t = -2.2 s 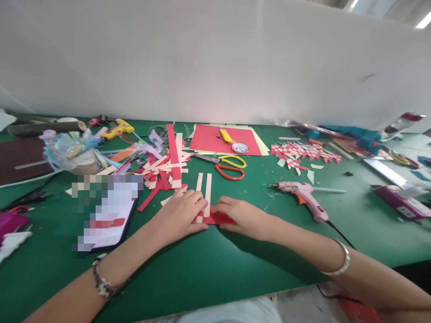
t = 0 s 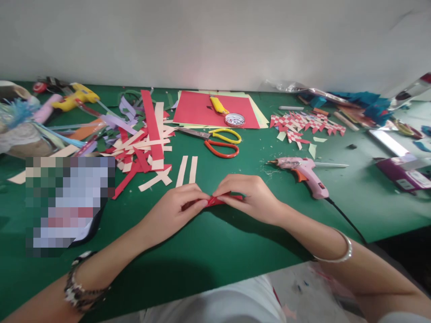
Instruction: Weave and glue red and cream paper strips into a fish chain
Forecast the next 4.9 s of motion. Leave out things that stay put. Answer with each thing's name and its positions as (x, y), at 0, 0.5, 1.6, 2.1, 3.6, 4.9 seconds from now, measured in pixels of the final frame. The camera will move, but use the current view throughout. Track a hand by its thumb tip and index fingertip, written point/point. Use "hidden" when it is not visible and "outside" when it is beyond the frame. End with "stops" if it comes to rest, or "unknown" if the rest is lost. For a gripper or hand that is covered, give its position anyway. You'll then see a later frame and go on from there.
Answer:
red and cream woven paper piece: (207, 201) (206, 200) (215, 195) (218, 195) (212, 197) (201, 204)
left hand: (208, 201)/(212, 208) (208, 205)/(204, 213) (217, 198)/(213, 203) (214, 203)/(211, 208) (208, 215)/(216, 211) (207, 212)/(204, 198)
right hand: (220, 198)/(214, 202) (214, 204)/(212, 203) (231, 191)/(219, 187) (236, 196)/(226, 198) (303, 182)/(310, 170) (220, 200)/(219, 199)

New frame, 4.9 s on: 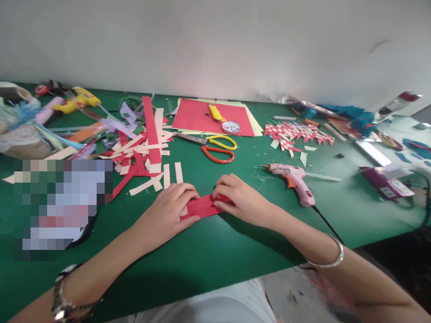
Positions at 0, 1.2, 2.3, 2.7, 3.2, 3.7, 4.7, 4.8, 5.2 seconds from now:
red and cream woven paper piece: (197, 207) (187, 198) (156, 170) (148, 165) (172, 178) (199, 187) (205, 180) (203, 183) (189, 174)
orange and yellow handled scissors: (212, 146) (212, 146) (214, 151) (212, 147) (240, 172) (238, 174) (246, 172) stops
left hand: (202, 215)/(200, 201) (192, 203)/(189, 208) (166, 177)/(164, 188) (161, 174)/(159, 176) (180, 187)/(175, 181) (81, 172)/(87, 157) (204, 192)/(204, 173) (203, 191)/(201, 179) (194, 167)/(185, 174)
right hand: (215, 204)/(214, 203) (222, 194)/(218, 198) (207, 151)/(209, 148) (216, 149)/(216, 141) (227, 179)/(242, 181) (226, 182)/(239, 185) (235, 176)/(250, 179) (234, 177)/(249, 180) (234, 181)/(247, 181)

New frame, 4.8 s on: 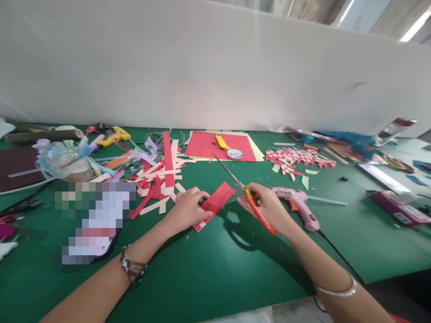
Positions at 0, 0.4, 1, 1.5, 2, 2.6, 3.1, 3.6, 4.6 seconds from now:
red and cream woven paper piece: (211, 205) (201, 197) (192, 185) (191, 183) (192, 184) (192, 187) (192, 194) (192, 195) hidden
orange and yellow handled scissors: (248, 195) (246, 196) (236, 204) (235, 204) (235, 204) (234, 207) (234, 212) (235, 212) (237, 201)
left hand: (212, 212)/(209, 201) (205, 190)/(197, 196) (194, 179)/(190, 180) (190, 178)/(192, 176) (195, 181)/(196, 178) (195, 183)/(197, 181) (197, 187)/(196, 189) (196, 184)/(195, 182) unknown
right hand: (239, 200)/(252, 203) (239, 203)/(251, 204) (240, 209)/(245, 207) (237, 210)/(243, 204) (237, 210)/(242, 205) (237, 213)/(242, 208) (237, 216)/(242, 212) (236, 217)/(243, 217) (237, 206)/(247, 207)

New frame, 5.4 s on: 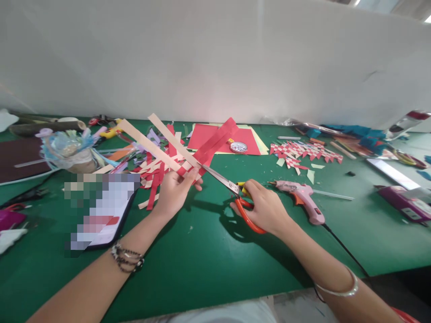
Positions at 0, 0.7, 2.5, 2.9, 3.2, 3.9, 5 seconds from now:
red and cream woven paper piece: (191, 163) (191, 164) (191, 183) (191, 189) (189, 187) (186, 184) (186, 186)
orange and yellow handled scissors: (239, 193) (239, 196) (261, 182) (249, 197) (250, 210) stops
left hand: (197, 170)/(200, 183) (197, 170)/(200, 181) (193, 173)/(190, 175) (195, 185)/(178, 192) (190, 181)/(179, 190) stops
right hand: (234, 201)/(244, 198) (233, 201)/(249, 203) (245, 190)/(252, 198) (244, 218)/(251, 209) (245, 233)/(263, 218) (245, 233)/(265, 220) (245, 232)/(266, 224)

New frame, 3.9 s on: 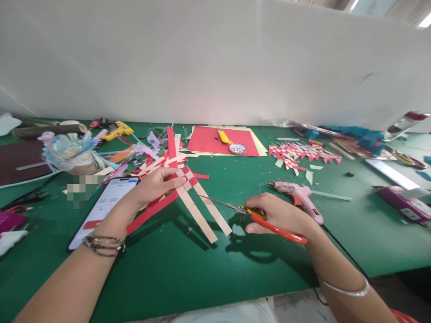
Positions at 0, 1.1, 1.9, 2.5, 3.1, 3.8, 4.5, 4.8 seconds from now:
red and cream woven paper piece: (185, 185) (184, 187) (180, 182) (187, 182) (189, 184) (189, 183) (188, 196) (186, 195)
orange and yellow handled scissors: (249, 213) (250, 213) (246, 208) (243, 214) (245, 214) (245, 214) (246, 205) (247, 201)
left hand: (185, 180)/(177, 188) (187, 181)/(179, 190) (183, 178)/(172, 187) (189, 177)/(175, 187) (189, 180)/(181, 190) (189, 180)/(181, 190) (113, 181)/(121, 179) (185, 194)/(182, 188)
right hand: (243, 234)/(263, 220) (242, 232)/(264, 224) (241, 237)/(250, 214) (236, 240)/(251, 218) (238, 235)/(254, 219) (238, 232)/(257, 219) (237, 218)/(261, 210) (238, 214)/(261, 208)

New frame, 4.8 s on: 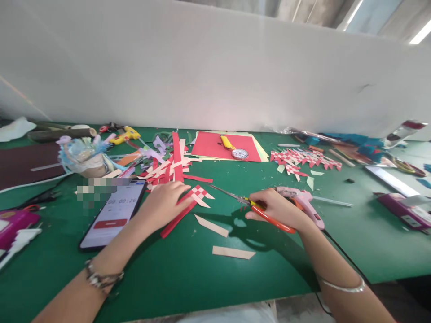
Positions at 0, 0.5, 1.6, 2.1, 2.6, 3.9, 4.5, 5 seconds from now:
red and cream woven paper piece: (193, 197) (196, 196) (222, 194) (224, 190) (179, 160) (182, 164) stops
orange and yellow handled scissors: (251, 205) (253, 199) (238, 179) (244, 176) (238, 197) (239, 202) stops
left hand: (191, 196)/(188, 190) (201, 193)/(200, 181) (214, 191)/(210, 170) (220, 194)/(225, 203) (175, 166)/(182, 168) (181, 172)/(189, 176) (182, 172)/(189, 174) (183, 173)/(189, 182)
right hand: (243, 217)/(264, 211) (244, 209)/(265, 206) (222, 200)/(231, 199) (225, 189)/(235, 196) (226, 211)/(245, 204) (228, 215)/(248, 210) stops

